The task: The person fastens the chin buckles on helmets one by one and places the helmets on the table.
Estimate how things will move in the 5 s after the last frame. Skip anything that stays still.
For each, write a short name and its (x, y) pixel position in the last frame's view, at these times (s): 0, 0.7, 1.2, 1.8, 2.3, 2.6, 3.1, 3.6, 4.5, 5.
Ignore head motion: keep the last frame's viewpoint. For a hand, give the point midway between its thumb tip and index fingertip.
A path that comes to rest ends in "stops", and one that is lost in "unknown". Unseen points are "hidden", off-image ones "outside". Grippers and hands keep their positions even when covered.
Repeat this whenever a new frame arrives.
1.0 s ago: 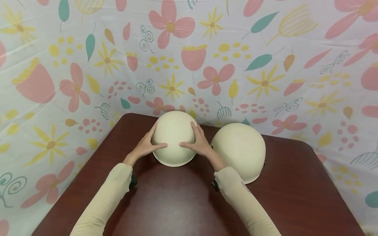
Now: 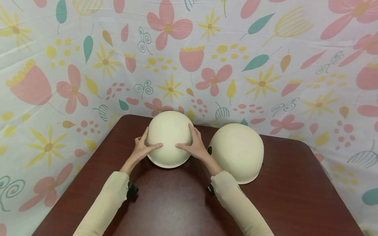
cream helmet: (169, 139) (162, 133) (161, 132) (166, 131) (168, 131) (172, 128) (172, 129) (177, 132) (170, 130) (173, 130)
left hand: (160, 135) (154, 126) (155, 124) (166, 122) (164, 124) (167, 126) (171, 131) (182, 137) (177, 148) (173, 147)
right hand: (190, 133) (186, 132) (187, 128) (183, 121) (188, 122) (192, 126) (193, 120) (188, 111) (199, 124) (203, 129)

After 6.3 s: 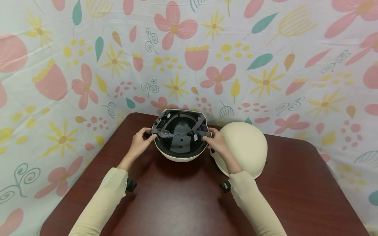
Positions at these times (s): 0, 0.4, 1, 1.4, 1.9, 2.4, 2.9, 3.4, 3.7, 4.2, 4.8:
left hand: (160, 133) (160, 133) (152, 126) (153, 122) (157, 125) (155, 123) (149, 116) (153, 112) (157, 111) (163, 112) (168, 115)
right hand: (212, 133) (201, 123) (171, 127) (162, 129) (159, 133) (160, 138) (167, 132) (174, 125) (174, 124) (179, 120) (180, 121)

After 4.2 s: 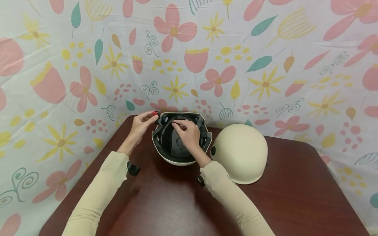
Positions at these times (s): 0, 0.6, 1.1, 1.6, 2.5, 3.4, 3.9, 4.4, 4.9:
left hand: (163, 114) (167, 117) (169, 120) (171, 123) (174, 127) (176, 127) (176, 125) (176, 126) (178, 130)
right hand: (178, 122) (180, 123) (178, 121) (181, 119) (178, 121) (182, 119) (182, 127) (179, 126) (183, 129)

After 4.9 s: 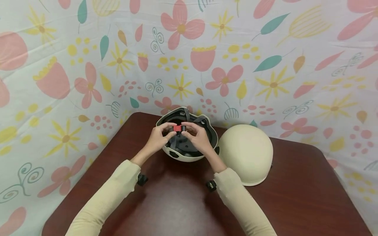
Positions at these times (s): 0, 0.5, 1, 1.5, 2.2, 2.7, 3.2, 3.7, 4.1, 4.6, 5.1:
cream helmet: (187, 135) (187, 136) (187, 137) (187, 138) (182, 137) (177, 135) (179, 135) (184, 134) (182, 131) (179, 132) (185, 132)
left hand: (183, 129) (178, 132) (168, 137) (168, 140) (164, 134) (162, 129) (163, 129) (168, 128) (167, 124) (173, 123) (182, 123)
right hand: (188, 128) (196, 130) (215, 125) (216, 129) (212, 134) (207, 139) (208, 138) (197, 153) (195, 155) (192, 154) (189, 151)

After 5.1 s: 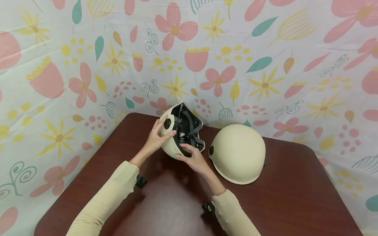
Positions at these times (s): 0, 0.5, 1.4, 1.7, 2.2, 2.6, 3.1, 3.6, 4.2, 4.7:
cream helmet: (179, 131) (181, 131) (169, 132) (172, 132) (176, 130) (183, 132) stops
left hand: (176, 123) (179, 125) (168, 121) (172, 121) (181, 122) (189, 125) (177, 123) (174, 125) (174, 126) (177, 128)
right hand: (183, 150) (188, 144) (185, 140) (187, 140) (191, 141) (199, 133) (201, 136) (200, 137) (209, 133) (210, 125)

